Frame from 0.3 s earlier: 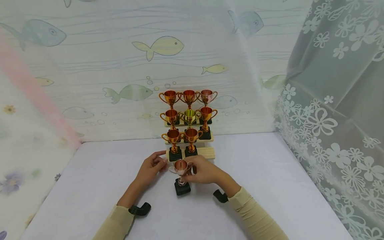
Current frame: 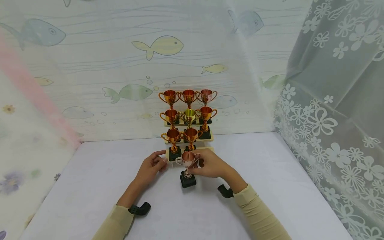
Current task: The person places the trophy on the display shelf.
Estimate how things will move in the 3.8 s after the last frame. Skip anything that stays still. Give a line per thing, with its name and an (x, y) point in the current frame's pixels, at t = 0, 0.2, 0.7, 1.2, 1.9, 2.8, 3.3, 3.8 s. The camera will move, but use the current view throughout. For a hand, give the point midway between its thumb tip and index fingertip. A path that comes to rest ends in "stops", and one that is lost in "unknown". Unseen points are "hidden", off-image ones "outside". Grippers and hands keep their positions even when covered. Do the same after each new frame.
small rose-bronze trophy with black base: (188, 170) (193, 165) (202, 156) (208, 147) (209, 143) stops
right hand: (185, 169) (189, 163) (200, 156) (206, 148) (208, 144) stops

